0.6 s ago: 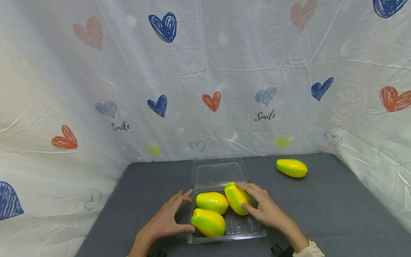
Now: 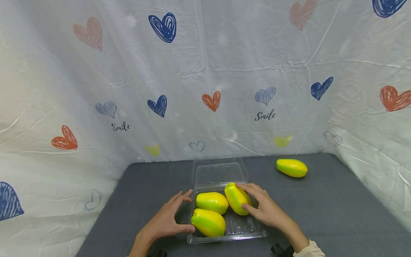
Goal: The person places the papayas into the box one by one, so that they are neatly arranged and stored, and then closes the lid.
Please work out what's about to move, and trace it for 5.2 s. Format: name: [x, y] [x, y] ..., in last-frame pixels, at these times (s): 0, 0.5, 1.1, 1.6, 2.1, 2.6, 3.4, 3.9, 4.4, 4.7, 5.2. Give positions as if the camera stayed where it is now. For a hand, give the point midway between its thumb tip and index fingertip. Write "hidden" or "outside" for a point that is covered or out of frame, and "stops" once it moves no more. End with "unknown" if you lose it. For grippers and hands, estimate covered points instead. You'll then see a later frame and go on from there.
right hand: [237, 196] [238, 192] [247, 186] [257, 181] [261, 180] [268, 179] [280, 174] [287, 170] [288, 166] stops

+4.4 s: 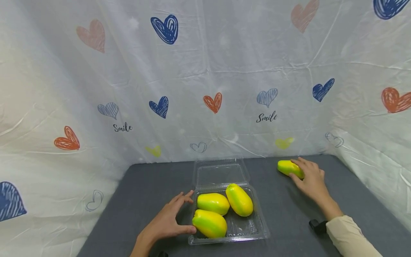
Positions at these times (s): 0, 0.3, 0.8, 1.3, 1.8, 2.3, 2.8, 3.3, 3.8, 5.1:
yellow-green papaya: [292, 169] [292, 169] [292, 169] [292, 170] [291, 171] [292, 171] [293, 171] [291, 171] [287, 172] [277, 177]
right hand: [290, 168] [292, 167] [292, 168] [291, 168] [291, 168] [291, 169] [292, 169] [290, 168] [288, 169] [279, 174]

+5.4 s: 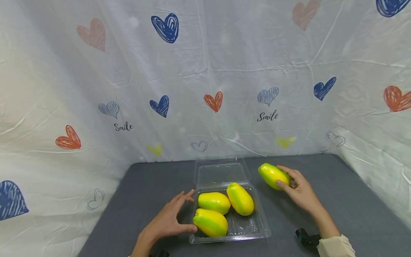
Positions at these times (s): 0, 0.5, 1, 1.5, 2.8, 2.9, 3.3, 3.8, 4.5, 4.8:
yellow-green papaya: [274, 177] [268, 179] [263, 180] [259, 181] [247, 186] [246, 186] [244, 192] [242, 206] [242, 219] [241, 221]
right hand: [276, 174] [270, 176] [264, 178] [261, 178] [249, 184] [248, 185] [246, 190] [243, 202] [242, 215] [243, 219]

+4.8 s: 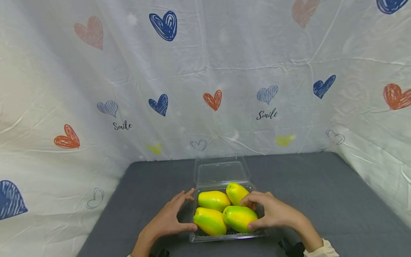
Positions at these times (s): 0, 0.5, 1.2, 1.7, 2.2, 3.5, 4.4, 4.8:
right hand: [242, 217] [243, 218] [247, 201] [251, 185] [253, 170] [244, 162] [252, 170] [256, 186]

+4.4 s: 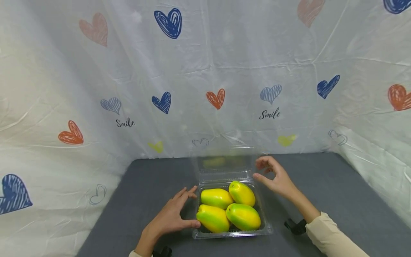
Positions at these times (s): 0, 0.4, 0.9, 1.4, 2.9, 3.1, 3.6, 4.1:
yellow-green papaya: [242, 193] [242, 193] [242, 193] [242, 193] [240, 187] stops
yellow-green papaya: [243, 217] [243, 217] [243, 217] [243, 217] [241, 207] stops
clear plastic clamshell box: [231, 207] [231, 205] [231, 203] [231, 202] [229, 198] [229, 196] [228, 195] [228, 198]
left hand: [198, 209] [197, 203] [197, 201] [187, 191] [193, 202] [195, 208] [195, 219] [194, 225]
right hand: [254, 169] [258, 185] [260, 195] [261, 191] [260, 204] [259, 211] [261, 218] [262, 219]

